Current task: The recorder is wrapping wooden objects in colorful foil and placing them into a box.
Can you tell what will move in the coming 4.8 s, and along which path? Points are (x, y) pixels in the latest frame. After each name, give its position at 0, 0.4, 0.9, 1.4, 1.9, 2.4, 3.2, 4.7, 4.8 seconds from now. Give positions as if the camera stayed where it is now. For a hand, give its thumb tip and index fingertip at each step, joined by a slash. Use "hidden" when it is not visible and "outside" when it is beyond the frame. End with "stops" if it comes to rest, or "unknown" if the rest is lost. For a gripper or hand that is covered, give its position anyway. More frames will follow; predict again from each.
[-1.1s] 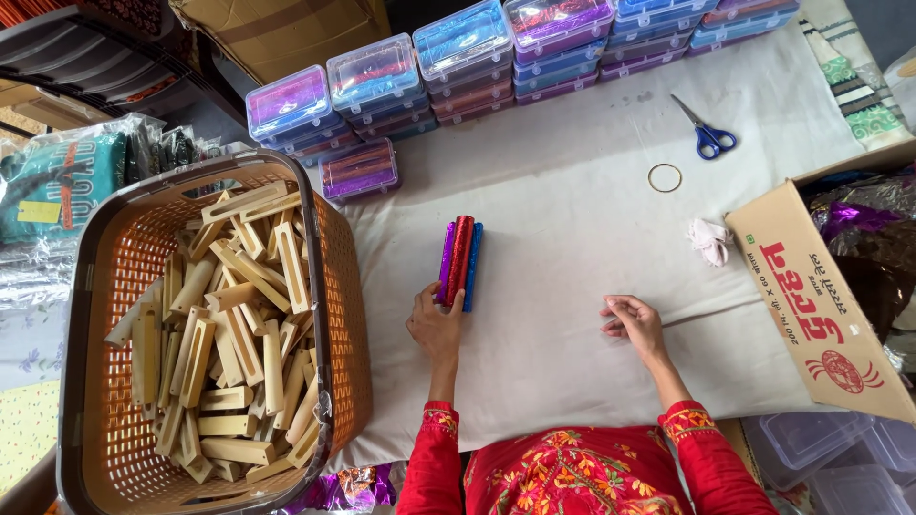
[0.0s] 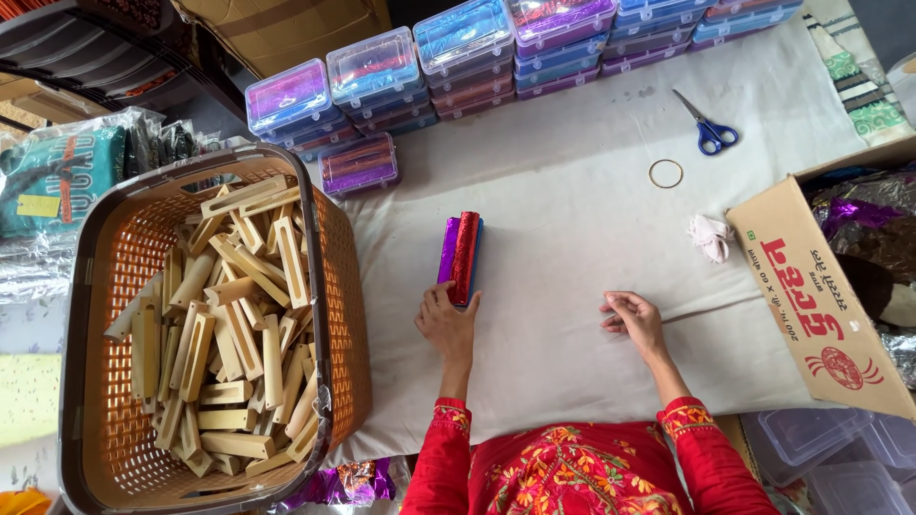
red foil-wrapped wooden block: (464, 256) (462, 254) (456, 253) (467, 258) (534, 321) (532, 324) (517, 295) (379, 255) (379, 254)
blue foil-wrapped wooden block: (477, 257) (477, 257) (477, 257) (477, 257) (477, 257) (477, 257) (477, 257) (461, 251) (457, 249)
left hand: (474, 290)/(449, 285) (466, 291)/(443, 280) (460, 290)/(439, 281) (467, 291)/(448, 283) (518, 335)/(514, 321) (517, 336)/(515, 323) (500, 326)/(493, 306) (380, 279)/(370, 277) (381, 279)/(371, 276)

